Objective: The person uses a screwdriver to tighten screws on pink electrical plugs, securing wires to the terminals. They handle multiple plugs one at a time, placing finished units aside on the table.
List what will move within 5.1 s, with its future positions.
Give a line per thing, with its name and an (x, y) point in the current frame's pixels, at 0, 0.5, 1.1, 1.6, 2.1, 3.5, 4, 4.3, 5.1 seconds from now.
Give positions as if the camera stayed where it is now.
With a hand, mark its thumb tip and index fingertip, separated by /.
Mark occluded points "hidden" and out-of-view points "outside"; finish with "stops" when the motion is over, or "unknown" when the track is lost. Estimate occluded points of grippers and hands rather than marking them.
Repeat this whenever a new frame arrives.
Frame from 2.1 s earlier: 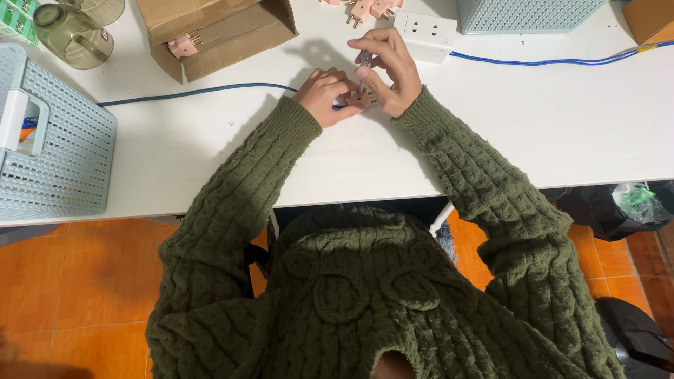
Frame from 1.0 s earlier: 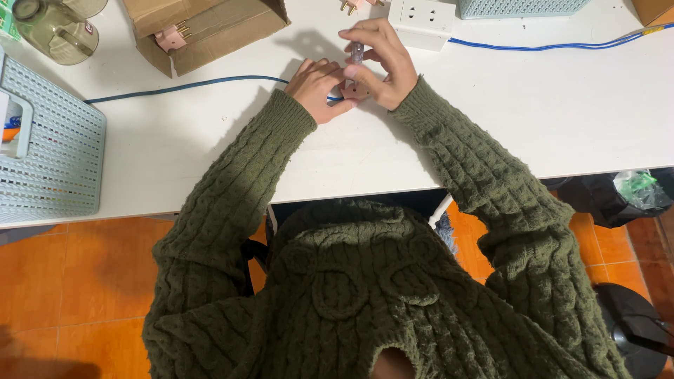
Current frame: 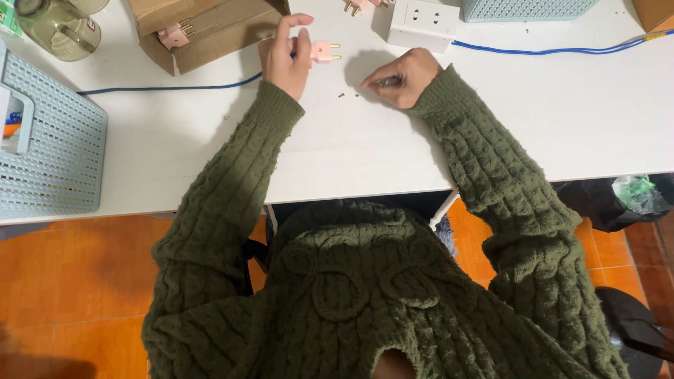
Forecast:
clear-handled screwdriver: (391, 81) (376, 105) (365, 83) (363, 75) (381, 84) (385, 73) (392, 60) (391, 58) (396, 32)
pink plug body with brass pins: (323, 52) (316, 48) (312, 47) (333, 65) (355, 80) (354, 94) stops
pink plug cover: (321, 51) (314, 47) (311, 46) (332, 64) (354, 79) (355, 76) (367, 68) stops
dark blue cable: (200, 87) (197, 90) (198, 92) (202, 87) (207, 90) (216, 105) (213, 106) (215, 106) (219, 107)
small dark screw: (341, 95) (341, 98) (330, 76) hidden hidden hidden hidden hidden hidden
left hand: (304, 37)/(314, 27) (294, 30)/(302, 23) (291, 32)/(299, 24) (315, 44)/(324, 33) (337, 80)/(331, 80) (351, 102)/(347, 66) (355, 101)/(358, 89) (357, 100)/(356, 93) (363, 106)/(358, 96)
right hand: (370, 81)/(363, 83) (351, 108)/(343, 105) (346, 79)/(337, 78) (332, 74)/(328, 48) (354, 90)/(353, 72) (357, 79)/(351, 67) (374, 57)/(367, 57) (373, 56)/(370, 55) (385, 30)/(380, 5)

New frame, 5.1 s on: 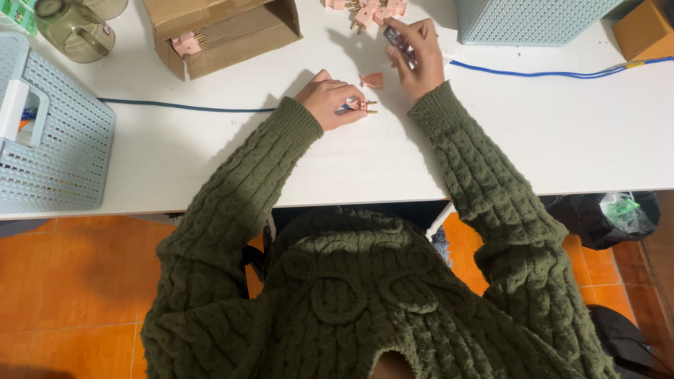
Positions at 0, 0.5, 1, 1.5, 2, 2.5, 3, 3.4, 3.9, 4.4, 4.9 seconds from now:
clear-handled screwdriver: (400, 45) (388, 54) (397, 45) (449, 61) (362, 182) (381, 23) (388, 51) (385, 57) (376, 69) stops
left hand: (366, 114)/(361, 105) (364, 112)/(360, 104) (350, 92)/(346, 85) (329, 81)/(325, 73) (333, 75)/(331, 67) (353, 110)/(348, 97) (358, 116)/(351, 112) stops
right hand: (389, 44)/(386, 20) (391, 45)/(394, 30) (403, 33)/(412, 33) (448, 58)/(469, 44) (357, 185)/(384, 176) (377, 20)/(391, 4) (388, 39)/(396, 14) (379, 52)/(387, 28) (376, 62)/(376, 39) (371, 68)/(374, 41) (373, 67)/(377, 44)

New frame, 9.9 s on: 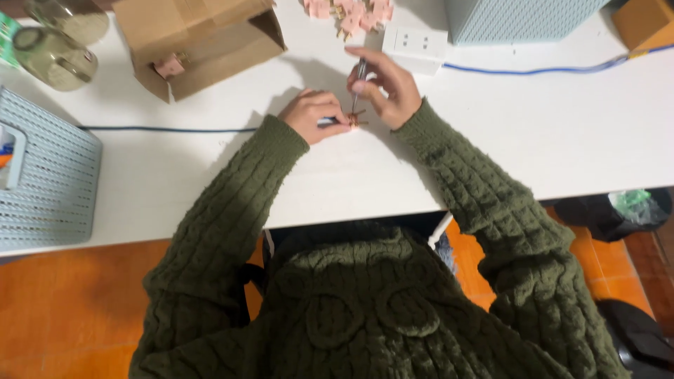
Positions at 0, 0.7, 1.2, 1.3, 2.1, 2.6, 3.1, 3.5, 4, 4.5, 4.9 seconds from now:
right hand: (354, 82)/(350, 51) (350, 92)/(353, 65) (341, 98)/(362, 81) (341, 99)/(363, 79) (355, 92)/(351, 84) (357, 90)/(352, 80) (357, 93)/(347, 80) (358, 92)/(348, 76) (359, 87)/(346, 67) (355, 90)/(347, 69) (362, 83)/(349, 62)

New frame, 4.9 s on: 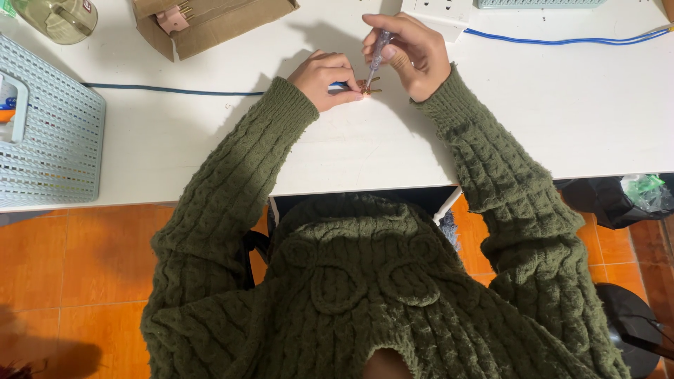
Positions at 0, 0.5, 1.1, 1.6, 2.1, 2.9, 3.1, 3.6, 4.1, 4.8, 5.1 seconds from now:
clear-handled screwdriver: (377, 55) (376, 56) (402, 16) (390, 37) (386, 34) (386, 34) (386, 34) (386, 34) (386, 34) (386, 34) (393, 39)
dark blue cable: (219, 94) (219, 93) (217, 94) (212, 93) (215, 94) (215, 95) (211, 94) (197, 78) stops
left hand: (362, 96)/(354, 94) (361, 98)/(353, 94) (359, 96)/(359, 81) (353, 83)/(356, 76) (355, 90)/(356, 80) (347, 78)/(356, 78) (338, 70)/(346, 70) (315, 57)/(319, 51) (348, 75)/(345, 61) (367, 88)/(361, 75) (369, 87)/(360, 77)
right hand: (380, 45)/(367, 21) (375, 49)/(364, 21) (406, 9)/outside (402, 41)/(396, 33) (360, 83)/(367, 76) (362, 96)/(365, 78) (362, 94)/(366, 76) (362, 92)/(363, 73) (366, 95)/(369, 69) (401, 55)/(410, 33) (408, 52)/(413, 49)

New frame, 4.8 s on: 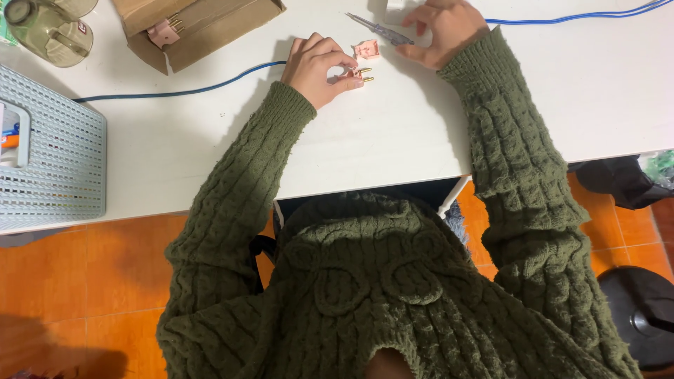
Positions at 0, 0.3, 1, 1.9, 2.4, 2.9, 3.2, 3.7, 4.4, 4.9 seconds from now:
clear-handled screwdriver: (384, 32) (383, 31) (373, 4) (364, 39) (357, 42) stops
right hand: (394, 47)/(402, 23) (401, 42)/(407, 39) outside (369, 29)/(376, 15) (363, 41)/(354, 12) (364, 38)/(348, 18) (357, 41)/(350, 19) (369, 33)/(353, 16) (360, 39)/(359, 14) (357, 39)/(356, 14)

